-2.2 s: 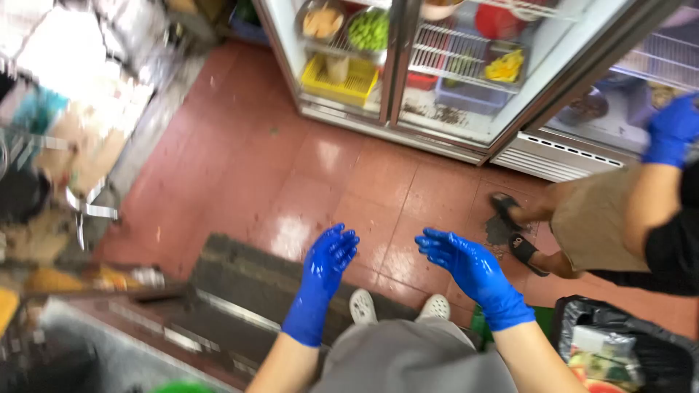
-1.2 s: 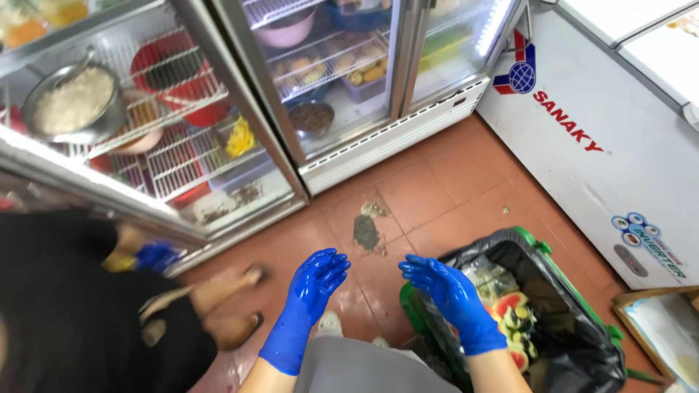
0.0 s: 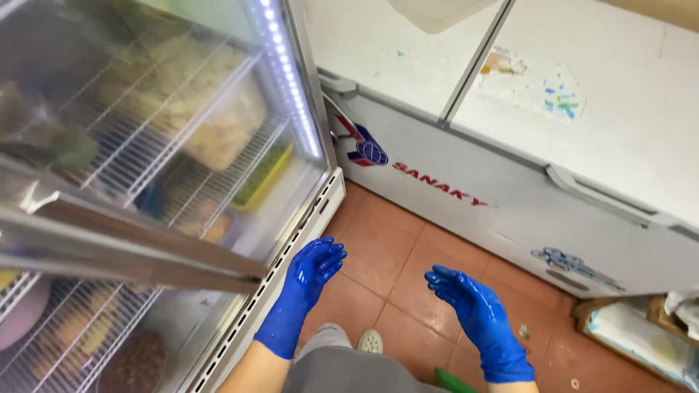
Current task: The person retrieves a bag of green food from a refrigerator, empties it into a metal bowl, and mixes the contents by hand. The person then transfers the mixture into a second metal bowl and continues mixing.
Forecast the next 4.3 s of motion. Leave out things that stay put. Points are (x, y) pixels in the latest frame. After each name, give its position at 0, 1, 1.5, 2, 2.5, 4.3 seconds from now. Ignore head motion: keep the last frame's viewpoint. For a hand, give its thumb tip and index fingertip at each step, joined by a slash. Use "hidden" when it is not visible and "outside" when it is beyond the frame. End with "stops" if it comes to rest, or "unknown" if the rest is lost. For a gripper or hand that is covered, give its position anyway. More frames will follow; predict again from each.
pink plastic basin: hidden (239, 15) (294, 62) (375, 66) (377, 55) outside
green plastic bag: hidden (236, 26) (290, 71) (374, 54) (387, 7) outside
left hand: (319, 249)/(330, 242) (263, 38)/(256, 52) (316, 96)/(309, 101) (366, 103)/(359, 104) (365, 92)/(356, 89) outside
right hand: (468, 282)/(442, 273) (499, 127)/(482, 136) (418, 63)/(407, 63) (339, 64)/(339, 65) outside outside

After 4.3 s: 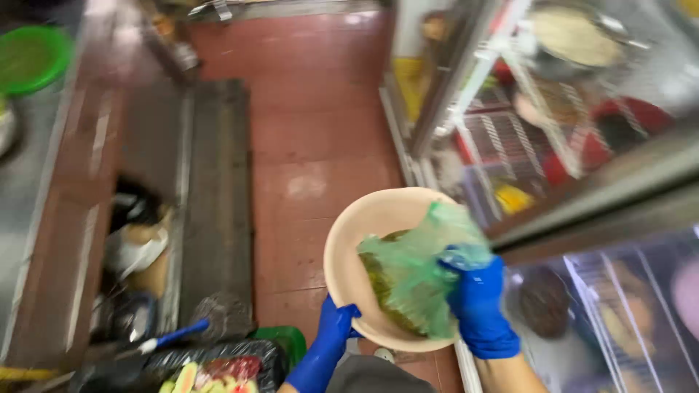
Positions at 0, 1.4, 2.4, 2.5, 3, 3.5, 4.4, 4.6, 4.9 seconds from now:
pink plastic basin: (399, 267) outside outside outside outside outside outside outside outside
green plastic bag: (421, 267) outside outside outside outside outside outside outside outside
left hand: (355, 312)/(353, 293) (84, 271)/(70, 274) (42, 230)/(31, 232) (29, 258)/(19, 269) (106, 289)/(118, 295) (124, 278)/(136, 285) (121, 313)/(128, 326) (93, 337)/(109, 344) (68, 261)/(69, 269)
right hand: (449, 272)/(441, 257) outside outside outside outside outside outside outside (11, 92)/outside

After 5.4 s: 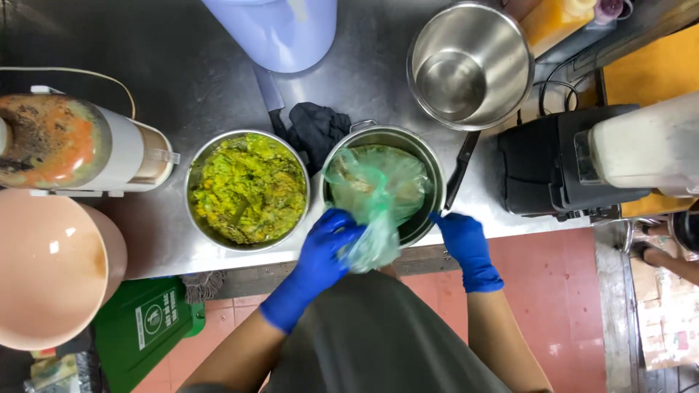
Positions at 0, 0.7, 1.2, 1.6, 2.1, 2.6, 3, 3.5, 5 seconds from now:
green plastic bag: (377, 199) (354, 209) (341, 221) (350, 223) (431, 200) (528, 159) (502, 126) hidden (276, 301)
clear bag of green food: hidden (361, 192) (369, 198) (380, 192) (450, 182) (529, 203) (514, 212) (560, 191) (521, 206)
steel mixing bowl: (383, 187) (420, 191) stops
left hand: (359, 248)/(368, 226) (326, 281)/(341, 271) (332, 274)/(344, 255) (340, 282)/(366, 263) (402, 253)/(424, 237) (449, 163)/(452, 153) (442, 152)/(454, 142) (448, 246)/(461, 236) (246, 284)/(232, 269)
right hand: (430, 213)/(436, 212) (371, 227)/(363, 219) (389, 206)/(387, 192) (406, 206)/(414, 195) (507, 170)/(517, 169) (640, 219)/(646, 203) (654, 233)/(656, 216) (666, 181)/(664, 177) (637, 132)/(627, 130)

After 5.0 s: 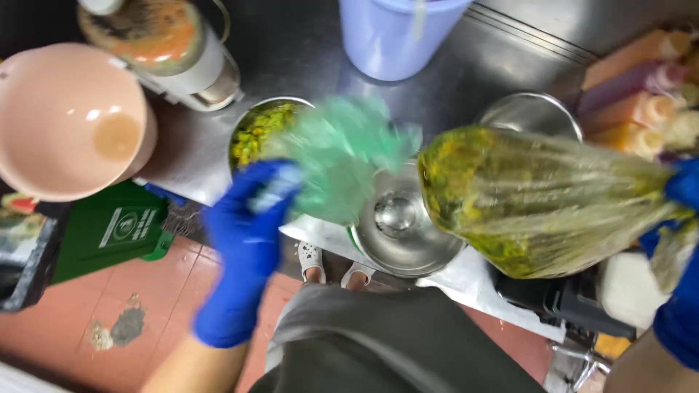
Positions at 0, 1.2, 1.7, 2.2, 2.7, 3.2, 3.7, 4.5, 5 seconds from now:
green plastic bag: (339, 158) outside outside outside outside outside outside outside hidden
clear bag of green food: (530, 202) (383, 209) (359, 197) (384, 206) (417, 193) stops
wide-bladed kitchen knife with black handle: (289, 100) (289, 100) (289, 100) (289, 100) (289, 100) (289, 100) (289, 100) (378, 123) (428, 85)
left hand: (287, 185)/(279, 169) outside (203, 267)/(205, 251) (355, 227)/(353, 220) (344, 248)/(340, 227) (290, 282)/(281, 267) (237, 292)/(234, 275) (216, 274)/(215, 259) (319, 183)/(321, 166)
right hand: (642, 148)/(634, 147) (429, 205)/(433, 205) (408, 214)/(405, 205) (439, 212)/(437, 205) (450, 212)/(448, 201) (349, 143)/(348, 134) (399, 119)/(396, 117) (370, 146)/(386, 147) (414, 143)/(418, 144)

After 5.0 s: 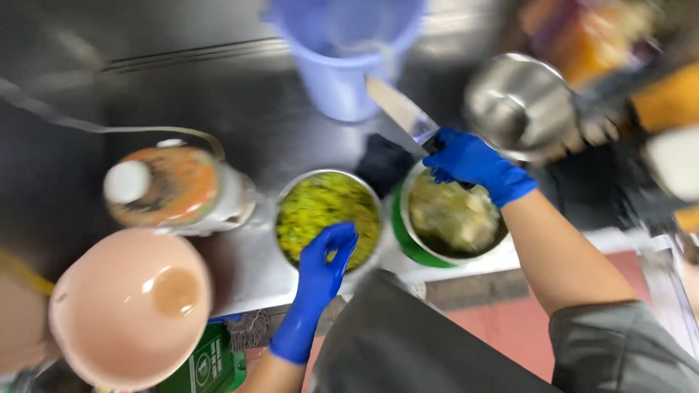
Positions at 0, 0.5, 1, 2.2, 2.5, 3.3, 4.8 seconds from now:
clear bag of green food: (453, 213) (502, 197) (550, 175) (523, 157) (508, 147) (496, 133) (615, 133)
wide-bladed kitchen knife with black handle: (413, 122) (528, 232) (491, 229) (471, 157) (469, 185) (530, 135) (669, 148)
left hand: (355, 243)/(351, 227) (435, 186)/(432, 172) (438, 180)/(436, 175) (433, 184)/(431, 182) (433, 181)/(430, 180) (428, 178)/(425, 179) (494, 176)/(485, 168)
right hand: (431, 162)/(435, 159) (502, 270)/(498, 272) (477, 271)/(472, 275) (437, 208)/(438, 211) (438, 224)/(440, 225) (486, 205)/(482, 209) (532, 191)/(538, 181)

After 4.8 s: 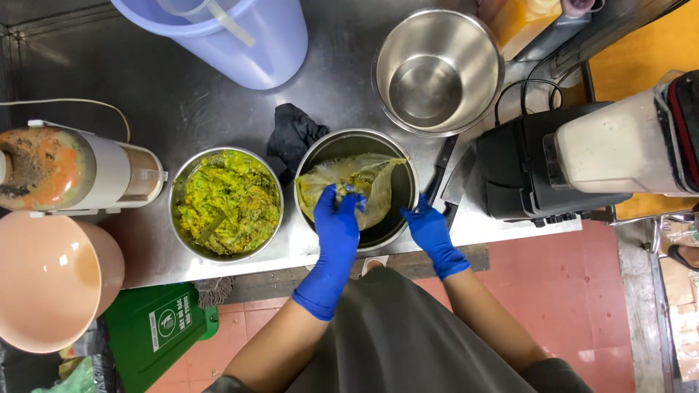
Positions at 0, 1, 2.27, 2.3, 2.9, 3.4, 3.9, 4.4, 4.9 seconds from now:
clear bag of green food: (347, 188) (378, 178) (374, 190) (374, 189) (384, 174) (390, 177) (391, 179) (385, 173) (379, 158)
left hand: (349, 194)/(344, 185) (343, 182)/(341, 178) (365, 174)/(359, 163) (365, 174)/(361, 165) (372, 165)/(372, 163) (389, 170)/(388, 166) (387, 164)/(385, 161) (363, 176)/(355, 168) (383, 212)/(377, 205)
right hand: (407, 209)/(417, 199) (371, 231)/(366, 225) (383, 161)/(384, 164) (384, 159)/(384, 163) (385, 211)/(394, 219) (390, 205)/(394, 212) (392, 209)/(396, 215) (404, 202)/(395, 197) (400, 173)/(395, 167)

